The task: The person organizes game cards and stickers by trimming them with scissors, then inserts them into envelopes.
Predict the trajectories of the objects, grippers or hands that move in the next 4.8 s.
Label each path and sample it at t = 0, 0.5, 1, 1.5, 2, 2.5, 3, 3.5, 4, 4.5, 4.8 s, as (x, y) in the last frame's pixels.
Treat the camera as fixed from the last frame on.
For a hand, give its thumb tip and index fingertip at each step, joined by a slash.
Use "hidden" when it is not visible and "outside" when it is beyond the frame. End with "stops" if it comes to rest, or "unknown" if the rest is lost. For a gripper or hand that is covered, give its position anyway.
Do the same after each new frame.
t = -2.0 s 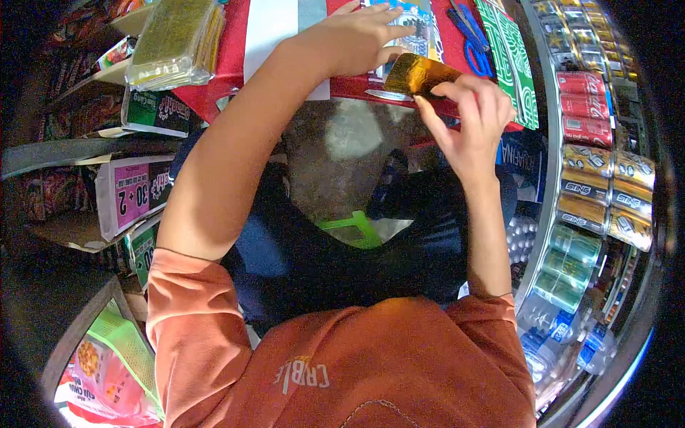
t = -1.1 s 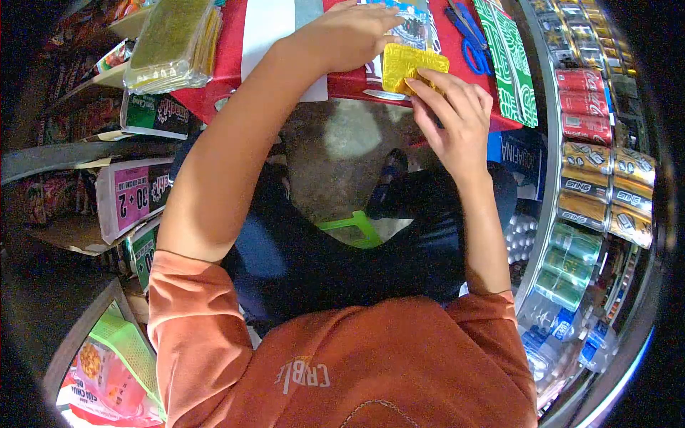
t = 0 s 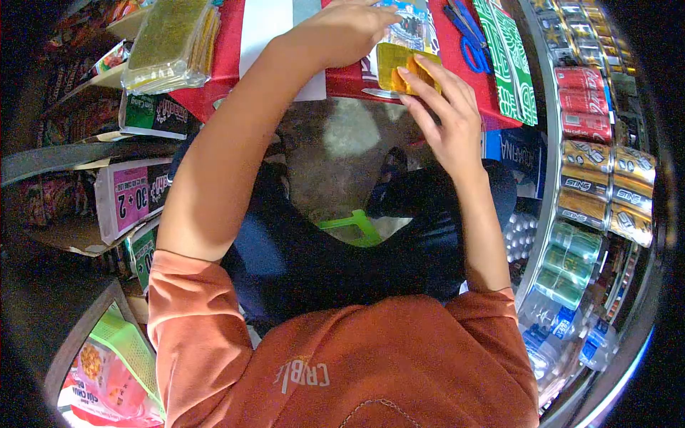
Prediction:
folded gold foil card: (408, 68) (406, 67) (404, 68) (402, 67) (401, 67) (407, 66) (431, 61) (448, 72) (453, 92) (471, 66) (466, 40)
bundle of purple patterned paper, white sheets and blue notes: (409, 21) (406, 23) (406, 22) (403, 22) (406, 23) (410, 20) (424, 11) (449, 20) (445, 21) outside outside
left hand: (378, 30)/(395, 17) (378, 30)/(394, 18) (376, 30)/(393, 18) (374, 30)/(394, 18) (374, 28)/(396, 13) (387, 17)/(397, 5) (375, 13)/(380, 17) (434, 55)/(439, 67) (457, 79)/(448, 73) (453, 65)/(431, 51) (443, 40)/(422, 19)
right hand: (408, 102)/(405, 71) (406, 98)/(416, 60) (403, 98)/(409, 63) (402, 97)/(403, 65) (404, 98)/(401, 65) (414, 92)/(410, 67) (442, 80)/(445, 64) (460, 90)/(469, 70) (489, 60)/(497, 46) (531, 37)/(499, 11) (522, 50)/(517, 9)

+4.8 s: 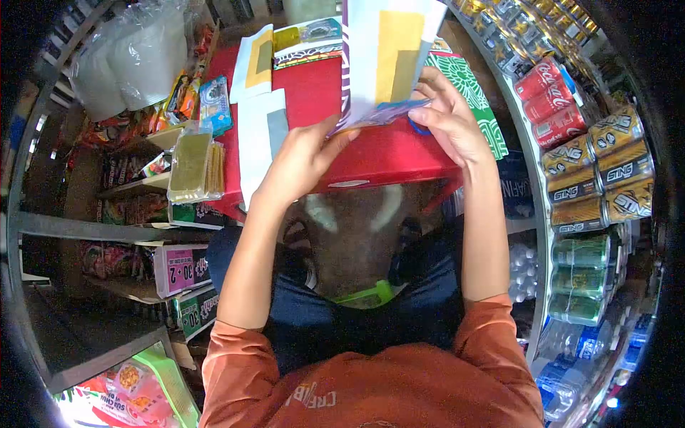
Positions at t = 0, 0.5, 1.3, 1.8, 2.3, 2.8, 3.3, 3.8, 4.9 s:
folded gold foil card: (369, 127) (367, 130) (371, 145) (374, 148) (373, 147) (369, 146) (377, 161) (384, 173) (374, 163)
bundle of purple patterned paper, white sheets and blue notes: (390, 70) (394, 77) (397, 84) (400, 87) (399, 90) (393, 87) (381, 88) (380, 97) (357, 108)
left hand: (352, 136)/(341, 123) (352, 140)/(347, 129) (360, 150)/(360, 137) (359, 151)/(363, 140) (359, 149)/(362, 141) (354, 145)/(360, 136) (367, 148)/(368, 152) (374, 158)/(377, 163) (355, 154)/(363, 152)
right hand: (410, 112)/(407, 69) (413, 135)/(414, 78) (398, 125)/(395, 101) (399, 128)/(394, 103) (400, 127)/(397, 98) (400, 122)/(403, 87) (405, 91)/(405, 72) (390, 101)/(392, 73) (374, 112)/(376, 90)

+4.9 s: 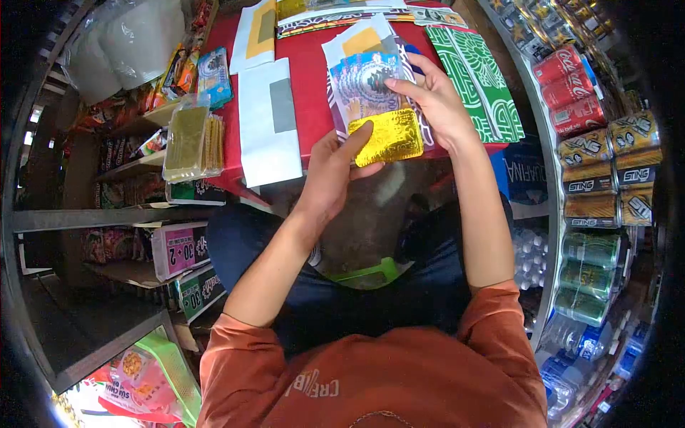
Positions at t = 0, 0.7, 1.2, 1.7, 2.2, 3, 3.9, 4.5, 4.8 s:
bundle of purple patterned paper, white sheets and blue notes: (368, 77) (359, 85) (350, 85) (349, 88) (351, 88) (345, 90) (342, 88) (349, 91) (351, 93)
blue stapler: (414, 53) (418, 62) (455, 135) (434, 175) (418, 185) (398, 160) (398, 166) (395, 152) (397, 154)
right hand: (387, 82)/(390, 60) (422, 69)/(436, 61) (462, 133)/(458, 122) (446, 167)/(429, 166) (409, 191)/(419, 184) (418, 154)/(427, 145) (417, 154)/(408, 150) (413, 144)/(398, 151) (414, 145)/(401, 151)

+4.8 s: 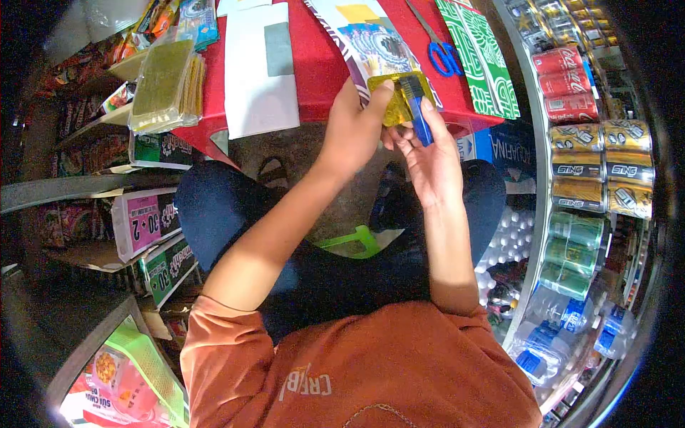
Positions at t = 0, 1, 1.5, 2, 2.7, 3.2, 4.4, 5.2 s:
folded gold foil card: (397, 98) (404, 112) (401, 120) (406, 122) (405, 108) (406, 108) (367, 16) (348, 18)
bundle of purple patterned paper, white sheets and blue notes: (370, 40) (374, 49) (374, 55) (380, 56) (368, 47) (369, 49) (429, 69) (410, 61)
blue stapler: (417, 109) (418, 118) (415, 130) (419, 133) (437, 125) (458, 151) (514, 172) (431, 9)
left hand: (393, 83)/(392, 84) (413, 84)/(404, 84) (412, 90)/(403, 92) (412, 94)/(406, 92) (399, 87)/(396, 89) (403, 96)/(393, 86) (356, 54)/(367, 25) (366, 65)/(350, 34)
right hand: (430, 104)/(412, 109) (427, 108)/(414, 108) (419, 104)/(405, 102) (419, 106)/(409, 101) (448, 109)/(433, 115) (471, 138)/(456, 138) (531, 167)/(516, 157) (423, 12)/outside

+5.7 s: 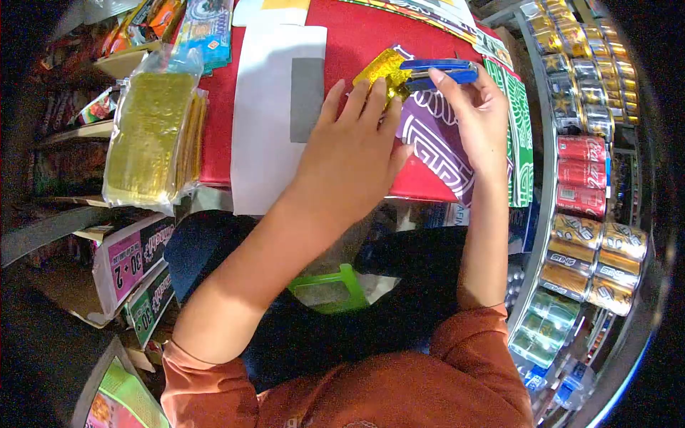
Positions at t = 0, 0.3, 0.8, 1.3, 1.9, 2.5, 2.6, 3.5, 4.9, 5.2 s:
folded gold foil card: (383, 73) (380, 74) (381, 75) (384, 76) (382, 74) (382, 74) (382, 75) (382, 76) (393, 79) (399, 80)
bundle of purple patterned paper, white sheets and blue notes: (437, 131) (431, 131) (428, 135) (432, 140) (431, 137) (429, 137) (429, 138) (429, 145) (448, 141) (452, 144)
blue stapler: (439, 73) (438, 74) (430, 74) (437, 75) (437, 76) (430, 76) (430, 76) (427, 74) (487, 76) (495, 84)
right hand: (436, 73)/(441, 72) (434, 76)/(440, 76) (424, 80)/(430, 76) (432, 81)/(436, 79) (433, 78)/(437, 78) (423, 83)/(429, 77) (423, 83)/(429, 76) (419, 87)/(425, 71) (486, 79)/(490, 70) (495, 89)/(501, 88)

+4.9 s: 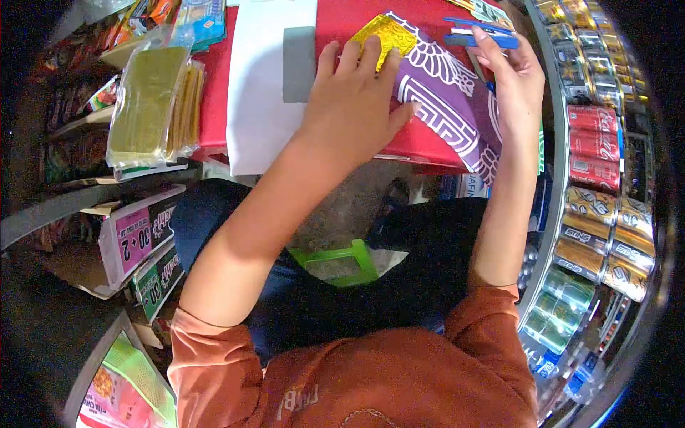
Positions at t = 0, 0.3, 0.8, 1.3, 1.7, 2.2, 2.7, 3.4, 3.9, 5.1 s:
folded gold foil card: (382, 39) (388, 39) (391, 40) (390, 38) (399, 34) outside outside outside outside outside
bundle of purple patterned paper, white sheets and blue notes: (444, 96) (450, 100) (451, 99) (444, 93) (448, 102) (467, 93) (473, 77) outside (450, 17) outside
blue stapler: (482, 34) (493, 45) (470, 48) (467, 45) (467, 45) hidden hidden hidden hidden hidden
left hand: (411, 104)/(396, 53) (416, 105)/(396, 53) (408, 95)/(386, 49) (398, 61)/(348, 27) (395, 48)/(363, 21) outside outside outside outside outside
right hand: (479, 35)/(484, 28) (492, 48)/(500, 49) (476, 56)/(488, 51) (461, 69)/(472, 58) (458, 74)/(471, 64) (507, 100)/(492, 84) (523, 95)/(515, 83) (389, 152)/(434, 142) (486, 43)/(459, 27) outside

